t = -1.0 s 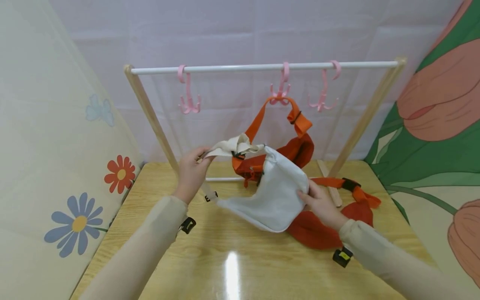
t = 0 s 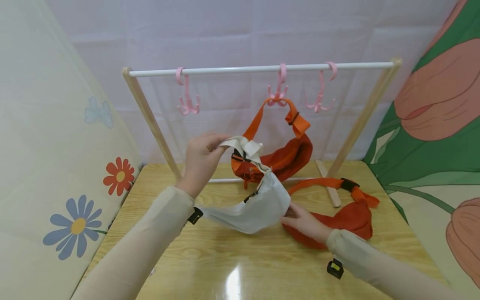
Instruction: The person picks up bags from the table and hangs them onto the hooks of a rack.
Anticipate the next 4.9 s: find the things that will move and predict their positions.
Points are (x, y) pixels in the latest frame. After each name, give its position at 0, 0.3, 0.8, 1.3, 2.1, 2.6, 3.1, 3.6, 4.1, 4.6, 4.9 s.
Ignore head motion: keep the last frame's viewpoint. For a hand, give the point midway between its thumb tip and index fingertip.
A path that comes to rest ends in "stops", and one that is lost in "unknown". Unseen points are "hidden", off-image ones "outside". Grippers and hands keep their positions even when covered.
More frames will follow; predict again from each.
white waist bag: (259, 209) (248, 203) (256, 211) (256, 209) (265, 213) (267, 212) (269, 215) (277, 210) (281, 210) (284, 205) (288, 203)
left hand: (234, 141) (237, 141) (244, 142) (254, 145) (257, 149) (256, 155) (255, 157) (257, 156) (259, 155) (266, 151) (270, 149)
right hand: (280, 209) (280, 194) (272, 154) (261, 149) (265, 147) (281, 143) (295, 141) (313, 137) (321, 135) (329, 130) (334, 126)

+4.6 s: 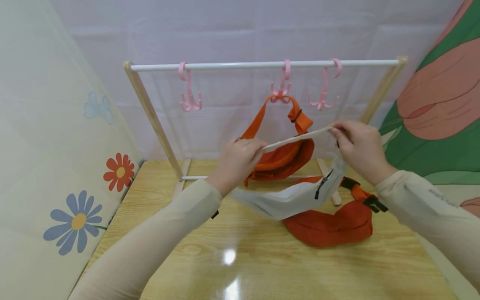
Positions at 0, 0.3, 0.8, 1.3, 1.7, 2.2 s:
white waist bag: (287, 203) (291, 201) (295, 194) (295, 188) (297, 179) (296, 176)
left hand: (269, 148) (274, 146) (280, 141) (279, 134) (279, 125) (288, 125)
right hand: (334, 128) (339, 124) (344, 117) (347, 111) (354, 101) (354, 91)

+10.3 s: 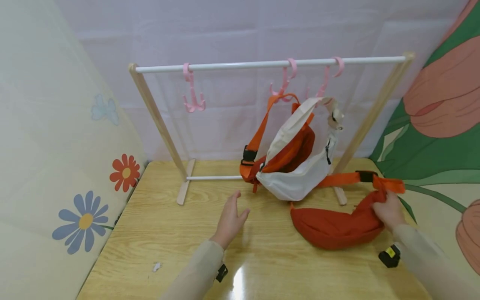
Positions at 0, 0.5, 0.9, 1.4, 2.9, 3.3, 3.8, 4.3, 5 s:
red waist bag with orange strap: (337, 227) (339, 220) (340, 214) (342, 208) (354, 195) (344, 196) (329, 196) (311, 203) (296, 205)
left hand: (246, 201) (248, 201) (249, 202) (250, 204) (252, 205) (254, 205) (258, 204) (252, 200) (236, 190)
right hand: (384, 197) (384, 178) (381, 171) (378, 166) (393, 153) (385, 152) (373, 153) (357, 160) (349, 172)

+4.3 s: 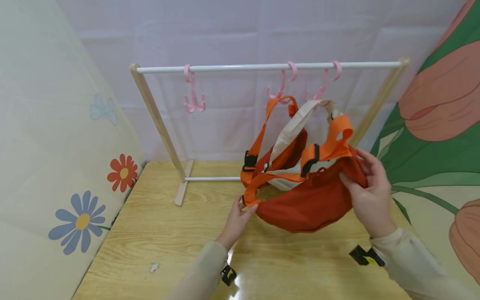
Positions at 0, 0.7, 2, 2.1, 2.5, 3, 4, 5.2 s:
red waist bag with orange strap: (309, 204) (294, 206) (270, 209) (268, 209) (258, 202) (250, 200) (255, 213) (248, 214)
left hand: (251, 201) (235, 191) (216, 156) (217, 153) (232, 145) (231, 143) (215, 151) (209, 170)
right hand: (354, 161) (346, 173) (320, 209) (317, 212) (308, 220) (298, 212) (308, 187) (301, 150)

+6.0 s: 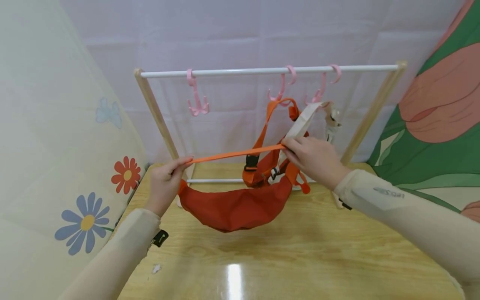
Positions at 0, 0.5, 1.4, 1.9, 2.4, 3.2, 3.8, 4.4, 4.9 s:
red waist bag with orange strap: (235, 208) (228, 205) (214, 196) (209, 192) (208, 188) (199, 183) (191, 178) (189, 174) (188, 169)
left hand: (192, 162) (184, 158) (165, 149) (158, 143) (153, 140) (143, 131) (136, 123) (132, 116) (132, 113)
right hand: (286, 150) (278, 146) (260, 135) (253, 130) (249, 124) (241, 115) (236, 110) (230, 105) (228, 101)

